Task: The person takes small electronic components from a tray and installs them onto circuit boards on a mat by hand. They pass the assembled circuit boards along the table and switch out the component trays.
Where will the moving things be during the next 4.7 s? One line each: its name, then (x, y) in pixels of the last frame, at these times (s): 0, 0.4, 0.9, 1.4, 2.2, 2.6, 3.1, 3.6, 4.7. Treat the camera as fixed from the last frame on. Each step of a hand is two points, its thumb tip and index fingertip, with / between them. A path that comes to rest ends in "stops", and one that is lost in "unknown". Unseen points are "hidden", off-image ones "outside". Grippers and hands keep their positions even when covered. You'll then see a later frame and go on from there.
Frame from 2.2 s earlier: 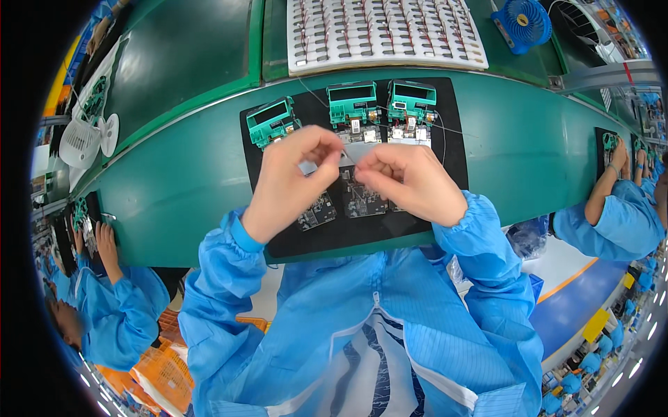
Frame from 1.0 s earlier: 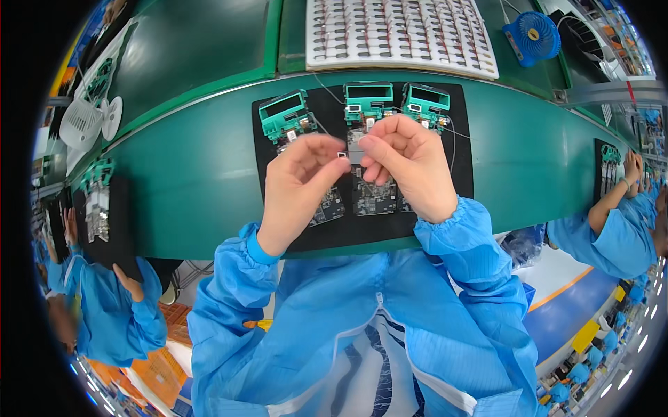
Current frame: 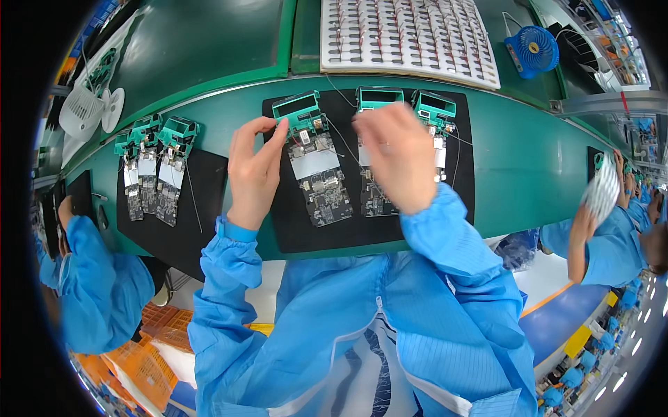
black mat with three circuit boards: (369, 172) (369, 172) (369, 172) (369, 172) (369, 172) (369, 172) (369, 172) (369, 172) (377, 160)
black mat with three circuit boards: (171, 202) (171, 202) (171, 202) (171, 202) (171, 202) (176, 191) (207, 174) (208, 170) (228, 163)
left hand: (276, 143)/(286, 120) (269, 146)/(285, 117) (270, 131)/(280, 117) (281, 121)/(285, 115) (119, 199)/(116, 191) (115, 190)/(116, 186) (134, 189)/(133, 180) (133, 190)/(133, 180) (167, 170)/(165, 156)
right hand: (368, 129)/(367, 125) (416, 106)/(424, 111) (371, 105)/(378, 108) (391, 98)/(397, 98) (530, 210)/(530, 209) (500, 173)/(499, 165) (419, 96)/(426, 100) (428, 98)/(434, 101) (433, 231)/(437, 227)

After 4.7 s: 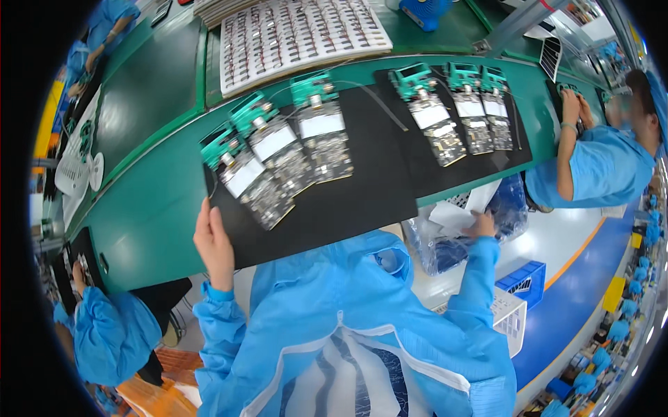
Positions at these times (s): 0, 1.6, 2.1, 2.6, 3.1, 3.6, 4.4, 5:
black mat with three circuit boards: (308, 172) (366, 206) (374, 184) stops
bunch of small wired components: hidden hidden hidden hidden (273, 35) (368, 137) (461, 148) (464, 149)
left hand: (214, 210)/(205, 197) (308, 207)/(303, 154) (269, 159)/(257, 136) (268, 137)/(262, 135) (248, 125)/(244, 119) (351, 129)/(359, 122) (454, 136)/(457, 130) (444, 143)/(459, 130)
right hand: (480, 205)/(482, 200) (414, 89)/(418, 70) (269, 49)/(272, 47) (280, 45)/(283, 40) (282, 36)/(280, 36) (379, 147)/(374, 145) (467, 154)/(466, 152) (473, 152)/(468, 148)

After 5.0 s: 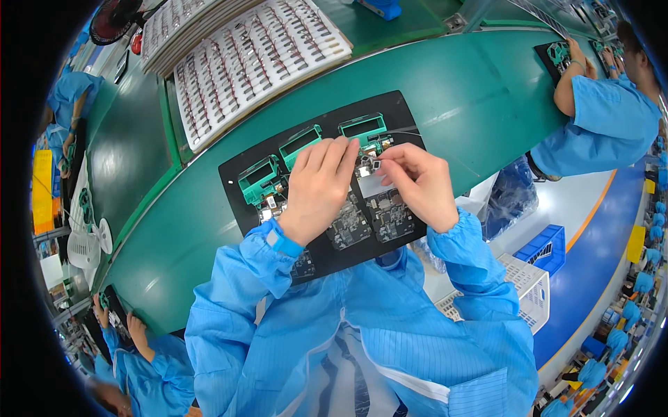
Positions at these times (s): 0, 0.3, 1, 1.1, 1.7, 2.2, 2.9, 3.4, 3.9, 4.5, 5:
black mat with three circuit boards: (330, 190) (330, 190) (330, 190) (330, 190) (330, 190) (330, 190) (330, 190) (330, 190) (330, 190) (330, 190) (344, 208)
bunch of small wired components: (374, 165) (346, 193) (286, 184) (292, 181) (254, 234) (231, 219) (235, 213) (227, 220) (224, 224) (217, 237) hidden
left hand: (342, 165)/(356, 145) (328, 191)/(333, 170) (277, 180)/(277, 172) (279, 185)/(279, 172) (256, 234)/(253, 224) (231, 219)/(228, 210) (232, 228)/(233, 211) (225, 229)/(225, 219) (221, 226)/(220, 222) (240, 271)/(235, 265) (255, 285)/(253, 269)
right hand: (386, 166)/(381, 161) (358, 193)/(353, 187) (301, 189)/(305, 187) (304, 189)/(307, 187) (268, 231)/(268, 225) (248, 226)/(248, 224) (318, 169)/(320, 173) (263, 199)/(268, 200) (298, 175)/(300, 175) (340, 255)/(339, 255) (473, 240)/(478, 236)

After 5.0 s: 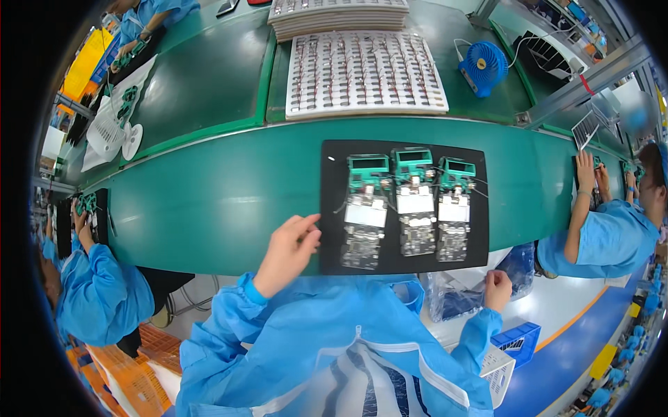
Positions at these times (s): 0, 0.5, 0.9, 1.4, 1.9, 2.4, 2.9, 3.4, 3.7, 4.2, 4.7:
black mat with three circuit boards: (405, 208) (508, 186) (509, 152) (509, 152) hidden hidden hidden hidden hidden hidden hidden
left hand: (319, 233)/(322, 217) (452, 223)/(456, 193) (411, 210)/(423, 203) (388, 193)/(401, 192) (385, 190)/(399, 189) (385, 188)/(399, 187) (386, 191)/(399, 190) (384, 192)/(394, 191) stops
right hand: (488, 277)/(492, 275) (499, 284)/(503, 276) (437, 195)/(434, 181) (356, 38)/(353, 36) (358, 39)/(358, 36) (354, 32)/(351, 29) (352, 41)/(350, 40) (360, 47)/(351, 46) (354, 48)/(354, 46) (357, 52)/(356, 49) (358, 51)/(355, 49)

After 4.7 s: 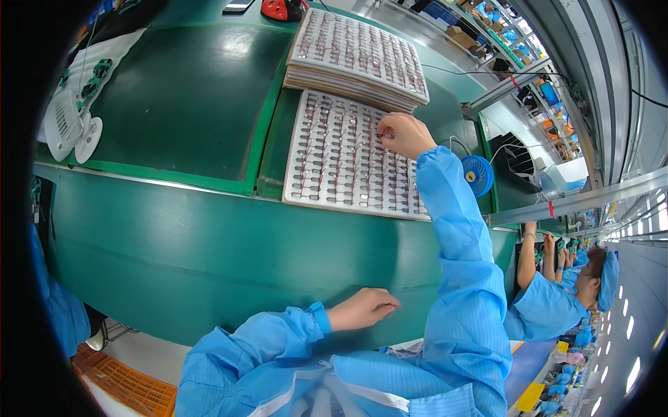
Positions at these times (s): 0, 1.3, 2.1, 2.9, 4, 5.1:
black mat with three circuit boards: hidden (192, 74) (188, 89) (234, 344) (357, 297) (455, 264)
black mat with three circuit boards: hidden (94, 273) (94, 273) (94, 273) (94, 273) (105, 250)
left hand: (391, 311)/(398, 308) (198, 159)/(200, 147) (153, 130)/(152, 132) (198, 387)/(184, 360) (307, 368)/(289, 323) (56, 246)/(55, 242)
right hand: (387, 140)/(382, 133) (395, 153)/(388, 149) (383, 172)/(380, 167) (288, 380)/(292, 383) (386, 161)/(384, 156) (311, 103)/(326, 108)

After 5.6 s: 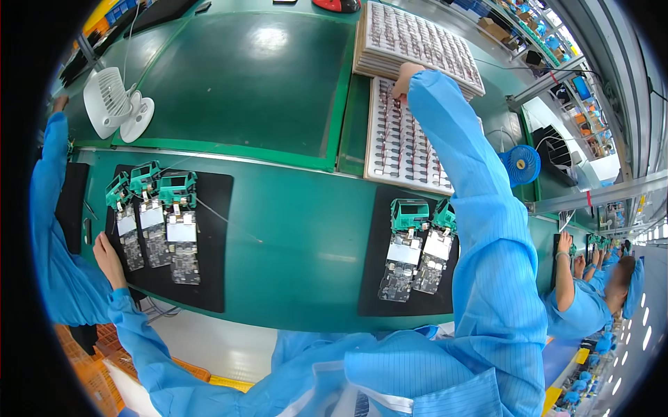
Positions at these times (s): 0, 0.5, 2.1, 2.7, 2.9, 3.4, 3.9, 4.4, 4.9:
black mat with three circuit boards: (170, 238) (263, 242) (391, 227) stops
bunch of small wired components: hidden hidden (543, 227) (539, 224) (537, 234) (531, 224) (523, 219) (522, 231) (503, 225)
left hand: (101, 235)/(99, 233) (171, 258)/(164, 246) (547, 218)/(548, 216) (537, 219)/(545, 212) (533, 221)/(546, 214) (531, 217)/(530, 213) (525, 210)/(528, 207) (518, 218)/(530, 211) (503, 219)/(506, 211)
right hand: (396, 92)/(404, 90) (396, 85)/(402, 83) (542, 230)/(538, 230) (542, 227)/(537, 228) (542, 234)/(537, 234) (534, 229)/(529, 231) (525, 220)/(521, 223) (527, 225)/(521, 226) (506, 232)/(504, 231)

